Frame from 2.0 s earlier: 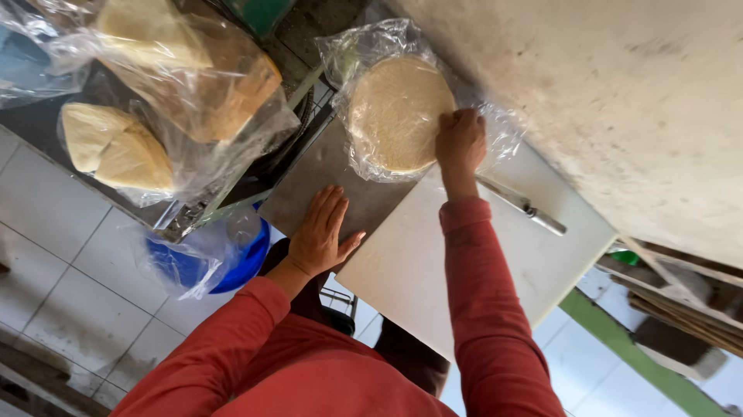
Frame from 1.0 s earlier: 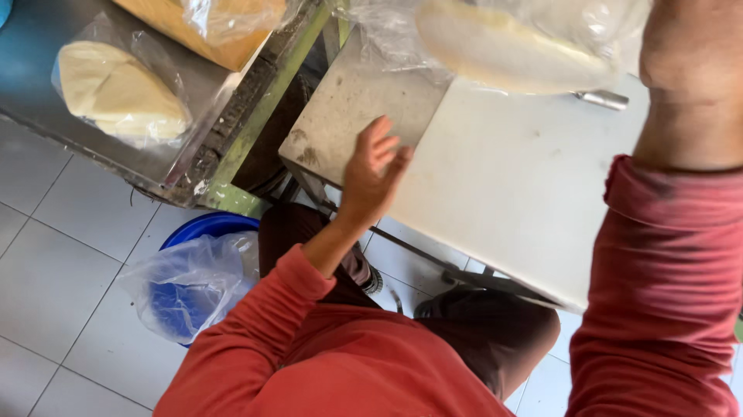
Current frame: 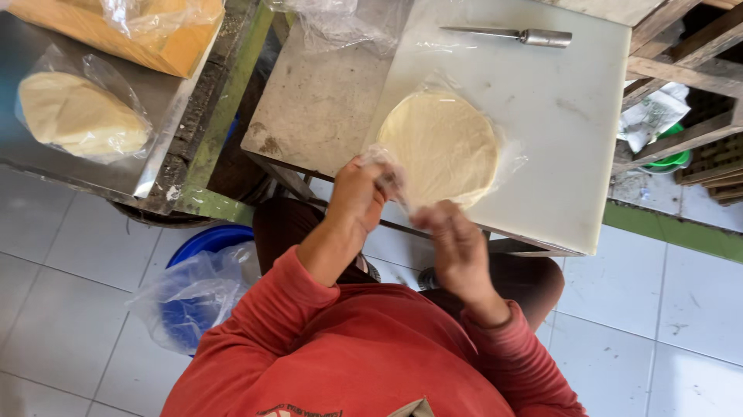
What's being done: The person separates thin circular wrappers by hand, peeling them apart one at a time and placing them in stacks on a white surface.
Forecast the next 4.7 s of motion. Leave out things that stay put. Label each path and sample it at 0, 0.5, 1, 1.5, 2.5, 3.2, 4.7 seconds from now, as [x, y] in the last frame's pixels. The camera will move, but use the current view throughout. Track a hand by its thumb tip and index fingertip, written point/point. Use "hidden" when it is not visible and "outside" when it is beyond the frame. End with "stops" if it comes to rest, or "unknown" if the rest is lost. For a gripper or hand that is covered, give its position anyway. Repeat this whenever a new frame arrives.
stack of thin round wrappers: [439, 151] [484, 165] [499, 152] [536, 112] [500, 154] [473, 162] [601, 174]
clear plastic bag: [432, 151] [513, 156] [515, 164] [551, 157] [525, 158] [504, 182] hidden
left hand: [386, 164]/[387, 156] [469, 72]/[471, 107] [614, 250]/[602, 240] [510, 224]/[515, 179] [560, 253]/[569, 228] [456, 88]/[454, 99] unknown
right hand: [441, 214]/[426, 219] [491, 179]/[473, 150] [547, 145]/[541, 119] [581, 114]/[564, 76] [462, 147]/[486, 102] [539, 157]/[510, 136] [667, 214]/[654, 170]

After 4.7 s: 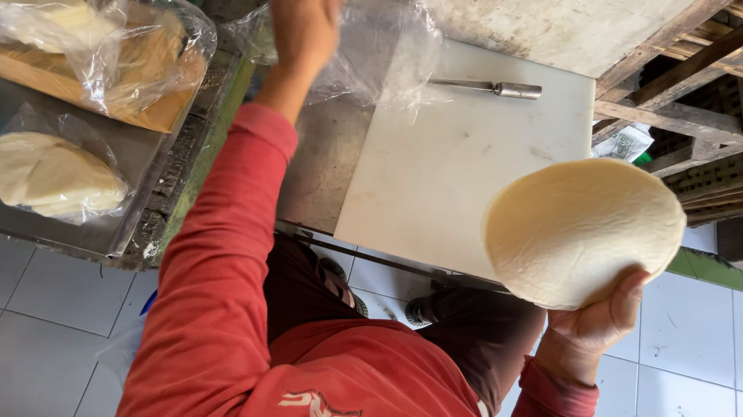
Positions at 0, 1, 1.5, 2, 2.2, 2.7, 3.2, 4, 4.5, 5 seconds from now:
stack of thin round wrappers: [583, 232] [458, 212] [470, 197] [474, 198] [470, 203] [468, 227] [474, 228] [487, 248] [510, 238] [453, 232]
right hand: [650, 275]/[634, 224] [498, 175]/[506, 163] [441, 235]/[444, 228] [432, 238]/[440, 230] [425, 245]/[436, 234] [459, 300]/[468, 282] [501, 216]/[521, 188] [518, 241]/[531, 207] [513, 235]/[550, 207] [505, 240]/[516, 191]

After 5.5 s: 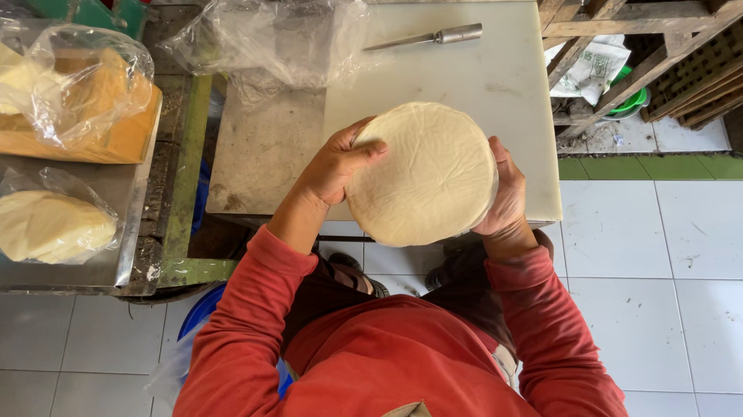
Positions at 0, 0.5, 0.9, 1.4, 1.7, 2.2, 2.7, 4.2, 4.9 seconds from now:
stack of thin round wrappers: [420, 174] [439, 151] [390, 146] [373, 161] [362, 160] [361, 156] [372, 150] [409, 166] [405, 175]
left hand: [383, 144]/[393, 113] [424, 174]/[411, 122] [311, 141]/[366, 109] [314, 140]/[356, 121] [291, 140]/[336, 123] [281, 144]/[334, 123] [320, 158]/[343, 131] [410, 182]/[393, 121] [390, 172]/[387, 131]
right hand: [500, 137]/[450, 130] [496, 132]/[449, 120] [463, 145]/[440, 131] [549, 122]/[543, 113] [510, 100]/[497, 85] [405, 124]/[403, 112] [410, 116]/[410, 106] [419, 149]/[419, 112] [429, 146]/[430, 120]

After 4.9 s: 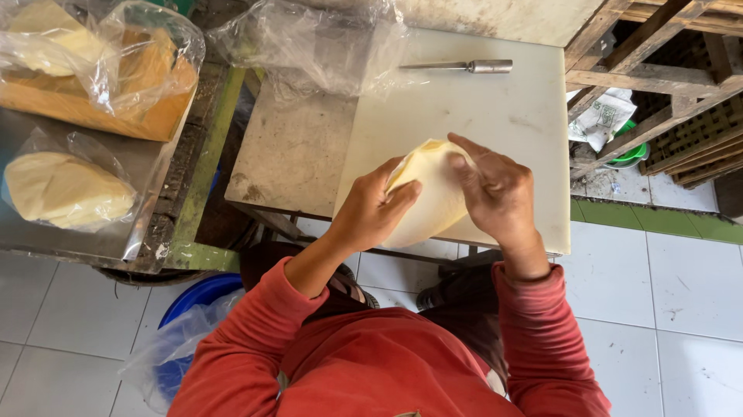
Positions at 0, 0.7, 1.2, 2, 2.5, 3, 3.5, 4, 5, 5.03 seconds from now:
stack of thin round wrappers: [427, 191] [423, 178] [429, 194] [428, 177] [427, 190] [417, 175] [423, 174] [439, 188] [415, 181] [421, 185]
left hand: [415, 185]/[416, 148] [423, 194]/[423, 143] [413, 179]/[414, 164] [425, 193]/[426, 143] [409, 183]/[412, 149] [428, 181]/[423, 137] [425, 194]/[427, 140] [423, 190]/[428, 148] [420, 199]/[420, 145] [422, 203]/[424, 150]
right hand: [454, 167]/[458, 144] [442, 168]/[453, 134] [460, 168]/[453, 148] [442, 161]/[452, 127] [466, 159]/[456, 132] [438, 178]/[442, 158] [451, 165]/[459, 131] [475, 152]/[470, 127] [440, 177]/[448, 146] [442, 173]/[451, 141]

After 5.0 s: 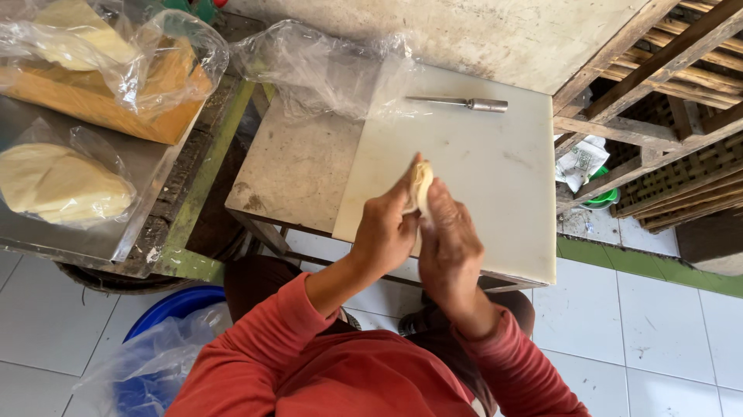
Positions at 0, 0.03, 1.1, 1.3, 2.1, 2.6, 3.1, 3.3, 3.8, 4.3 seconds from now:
stack of thin round wrappers: [421, 191] [426, 195] [431, 202] [423, 183] [425, 185] [434, 183] [428, 195] [416, 196] [428, 184] [435, 183]
left hand: [424, 210]/[428, 159] [425, 214]/[431, 164] [422, 192]/[420, 168] [422, 196]/[425, 145] [420, 206]/[424, 148] [426, 203]/[427, 149] [405, 192]/[412, 170] [414, 190]/[410, 158] [426, 200]/[429, 147] [420, 208]/[424, 152]
right hand: [445, 188]/[455, 161] [447, 185]/[457, 157] [460, 187]/[459, 167] [444, 193]/[456, 159] [452, 189]/[461, 156] [445, 191]/[452, 160] [458, 180]/[453, 168] [446, 192]/[452, 162] [438, 189]/[449, 154] [434, 188]/[443, 158]

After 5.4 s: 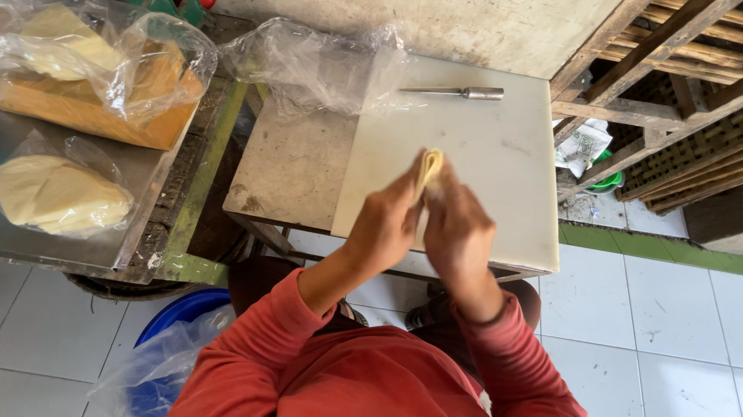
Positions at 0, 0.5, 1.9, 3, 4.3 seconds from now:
stack of thin round wrappers: [428, 174] [415, 182] [429, 181] [403, 178] [413, 169]

